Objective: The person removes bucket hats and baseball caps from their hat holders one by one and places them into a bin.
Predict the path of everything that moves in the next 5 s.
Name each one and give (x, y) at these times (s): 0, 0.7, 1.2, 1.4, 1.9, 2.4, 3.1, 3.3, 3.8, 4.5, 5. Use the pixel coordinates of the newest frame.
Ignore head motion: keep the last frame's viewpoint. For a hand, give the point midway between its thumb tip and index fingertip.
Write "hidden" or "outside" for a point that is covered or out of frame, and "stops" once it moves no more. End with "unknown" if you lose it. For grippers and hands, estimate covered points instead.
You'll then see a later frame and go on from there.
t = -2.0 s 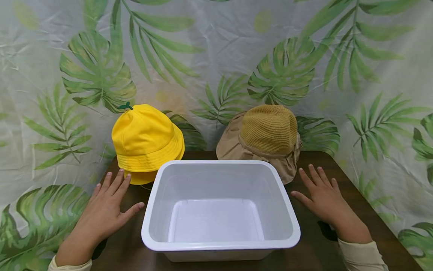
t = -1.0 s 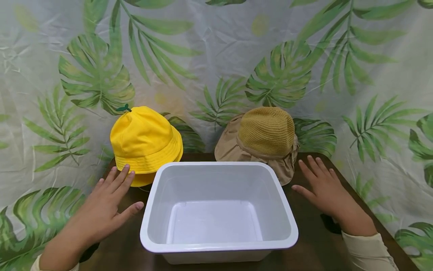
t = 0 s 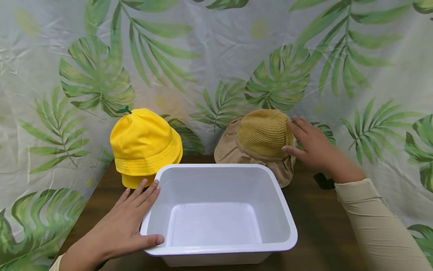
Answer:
woven bucket hat with pinkish-beige brim: (259, 143) (259, 143) (258, 143) (259, 143) (259, 143) (259, 142) (259, 133) (259, 129) (259, 126) (261, 128) (263, 130)
right hand: (287, 135) (277, 118) (275, 119) (273, 120) (272, 119) (271, 116) (270, 103) (270, 98) (270, 91) (274, 93) (280, 93)

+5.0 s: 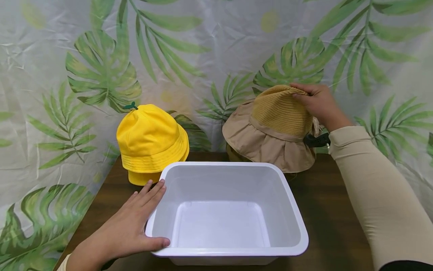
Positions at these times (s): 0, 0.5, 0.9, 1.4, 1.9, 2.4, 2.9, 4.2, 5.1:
woven bucket hat with pinkish-beige brim: (273, 128) (275, 126) (276, 130) (281, 133) (277, 135) (278, 130) (274, 122) (236, 155) (230, 188)
right hand: (292, 89) (296, 86) (297, 92) (306, 96) (299, 100) (297, 93) (296, 83) (250, 108) (232, 153)

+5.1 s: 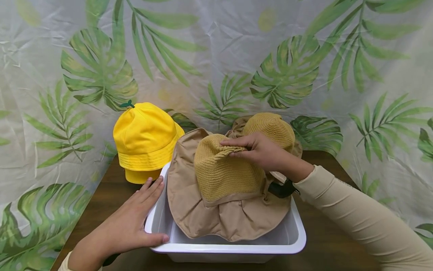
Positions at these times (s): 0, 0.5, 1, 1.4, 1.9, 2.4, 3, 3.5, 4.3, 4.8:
woven bucket hat with pinkish-beige brim: (227, 184) (221, 179) (221, 180) (222, 181) (224, 180) (223, 184) (218, 205) (217, 209) (216, 215) (220, 214)
right hand: (229, 150) (215, 177) (216, 186) (227, 174) (228, 145) (227, 155) (227, 203) unknown

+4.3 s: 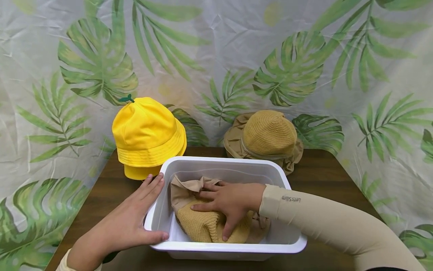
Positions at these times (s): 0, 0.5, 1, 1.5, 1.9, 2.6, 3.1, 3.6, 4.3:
right hand: (209, 222) (208, 204) (227, 159) (266, 121) (277, 118) stops

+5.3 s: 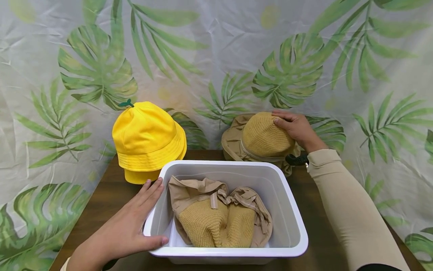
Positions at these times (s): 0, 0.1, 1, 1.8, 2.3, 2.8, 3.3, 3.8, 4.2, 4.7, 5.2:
woven bucket hat with khaki brim: (263, 140) (263, 139) (267, 131) (263, 117) (261, 113) (252, 113) (236, 130) (228, 148) (223, 154) (219, 159) (219, 162)
right hand: (275, 117) (275, 117) (281, 101) (281, 81) (280, 74) (273, 78) (252, 103) (237, 128) (228, 144) (224, 163) (222, 174)

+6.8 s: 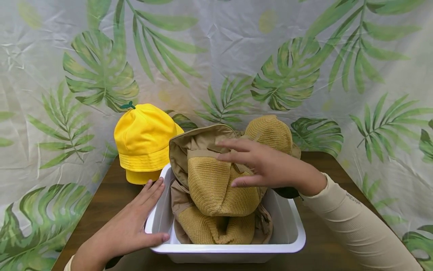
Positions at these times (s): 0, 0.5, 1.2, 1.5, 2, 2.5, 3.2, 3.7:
woven bucket hat with khaki brim: (221, 173) (220, 174) (217, 199) (216, 205) (215, 208) (215, 211) stops
right hand: (227, 172) (213, 150) (213, 194) (212, 208) (209, 214) (204, 221) (201, 208) (240, 141)

